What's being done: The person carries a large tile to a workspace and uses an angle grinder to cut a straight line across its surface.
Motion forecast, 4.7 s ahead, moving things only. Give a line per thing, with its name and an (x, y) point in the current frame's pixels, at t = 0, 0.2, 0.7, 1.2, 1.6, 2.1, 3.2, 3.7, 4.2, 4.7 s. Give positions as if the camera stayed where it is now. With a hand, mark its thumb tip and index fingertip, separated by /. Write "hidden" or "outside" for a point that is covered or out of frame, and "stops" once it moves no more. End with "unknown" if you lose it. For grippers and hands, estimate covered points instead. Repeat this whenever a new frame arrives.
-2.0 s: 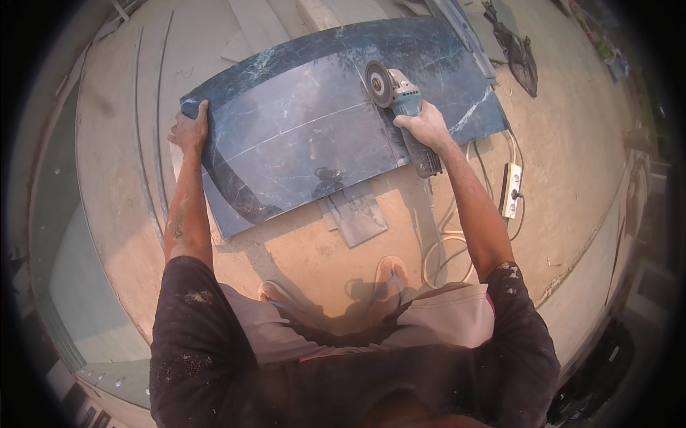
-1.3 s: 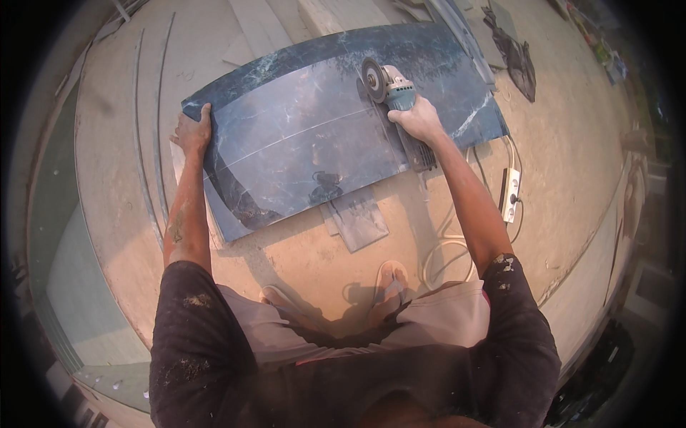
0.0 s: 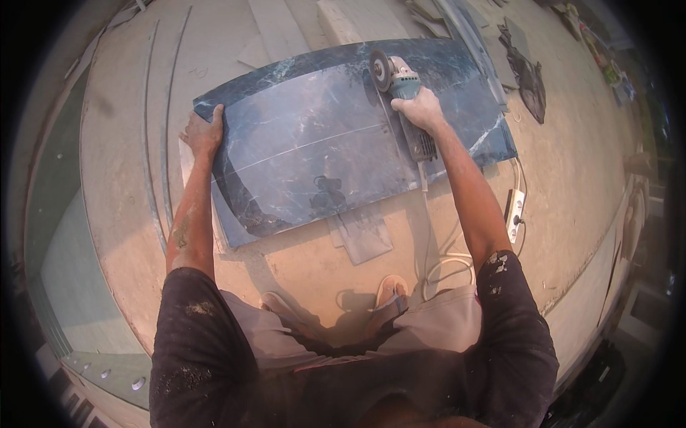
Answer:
teal angle grinder: (405, 88) (405, 84) (401, 76) (400, 72) (396, 66) (394, 60) (389, 52) (389, 53) (396, 67) (406, 92)
right hand: (397, 104)/(409, 95) (395, 100)/(407, 93) (392, 92)/(406, 86) (391, 88)/(404, 85) (387, 81)/(401, 78) (385, 75)/(400, 72) (377, 65)/(397, 65) (375, 66)/(395, 65) (385, 82)/(399, 78) (396, 106)/(408, 98)

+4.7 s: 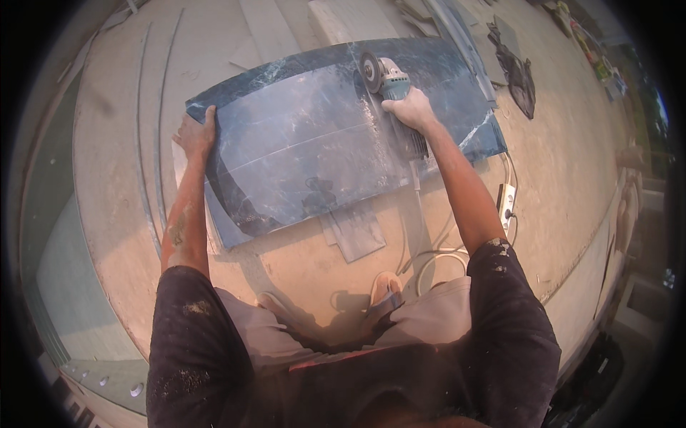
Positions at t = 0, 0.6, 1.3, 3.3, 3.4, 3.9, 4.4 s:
teal angle grinder: (397, 91) (410, 123) hidden (397, 96) (398, 95) (396, 90) (393, 84)
right hand: (386, 105)/(398, 97) (401, 139)/(411, 125) unknown

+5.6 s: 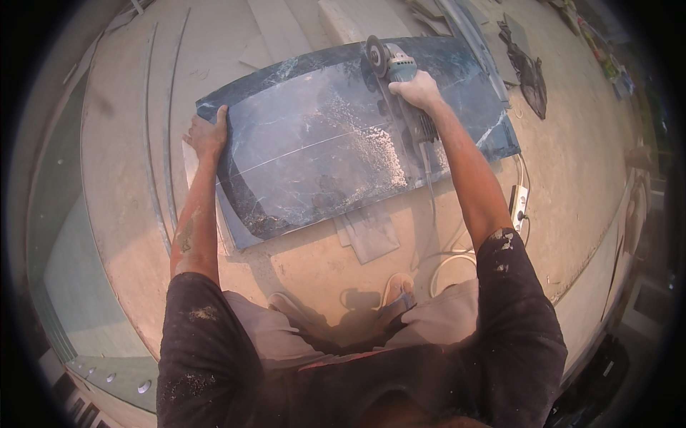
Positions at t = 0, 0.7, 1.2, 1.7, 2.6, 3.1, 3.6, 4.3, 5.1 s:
teal angle grinder: (403, 73) (398, 68) (398, 63) (391, 54) (498, 123) (539, 171) (540, 169) (538, 167) (521, 162)
large dark blue marbled tile: (316, 139) (314, 139) (313, 140) (311, 140) (328, 135) (328, 135) (328, 135) (329, 145) (238, 167)
dark blue tile offcut: hidden hidden hidden hidden (440, 106) (450, 104) (477, 44) stops
right hand: (394, 89)/(406, 85) (391, 83)/(403, 80) (388, 77)/(401, 75) (382, 68)/(400, 68) (489, 126)/(489, 123) (534, 170)/(533, 166) (535, 169)/(534, 164) (535, 169)/(529, 166) (519, 165)/(511, 159)

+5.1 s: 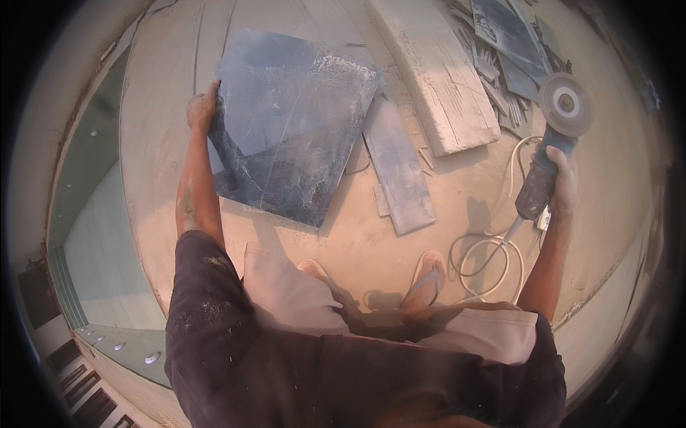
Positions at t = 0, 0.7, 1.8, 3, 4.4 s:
teal angle grinder: (554, 147) (525, 131) (417, 192) (389, 216) (386, 207)
large dark blue marbled tile: (292, 126) (295, 145) (282, 146) (283, 157) (281, 157)
left hand: (220, 82)/(210, 100) (215, 141)/(224, 152) (256, 124)/(234, 137) stops
right hand: (553, 149)/(545, 145) (514, 128)/(509, 125) (408, 207)/(416, 187) (377, 233)/(399, 214) (377, 223)/(396, 204)

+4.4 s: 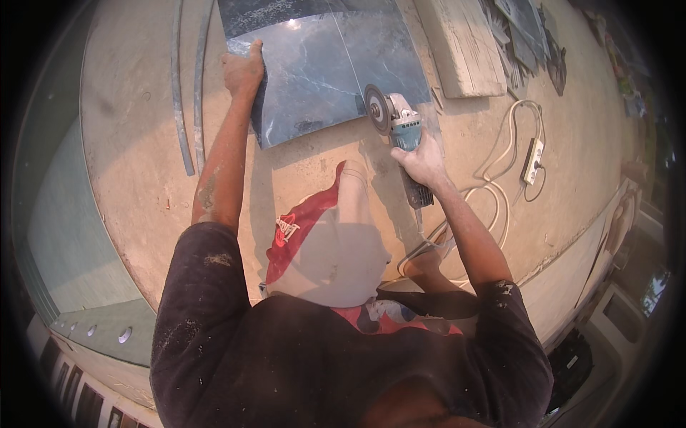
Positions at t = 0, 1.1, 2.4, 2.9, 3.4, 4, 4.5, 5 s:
teal angle grinder: (404, 135) (404, 120) (399, 102) (396, 92) (395, 84) (393, 76) (391, 69) (389, 64)
right hand: (396, 150)/(412, 134) (394, 135)/(411, 124) (388, 117)/(406, 104) (386, 108)/(405, 97) (383, 101)/(402, 89) (383, 92)/(397, 81) (378, 86)/(397, 75) unknown

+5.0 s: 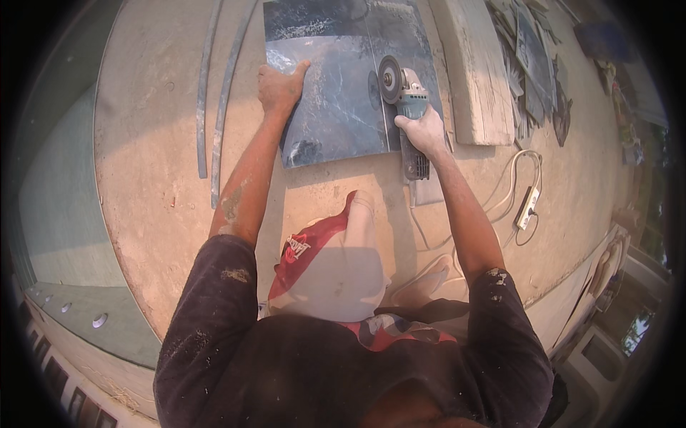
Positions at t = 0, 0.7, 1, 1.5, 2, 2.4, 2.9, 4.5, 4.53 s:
teal angle grinder: (412, 104) (411, 96) (410, 93) (409, 88) (408, 82) (409, 78) (407, 72) (405, 57) (405, 57)

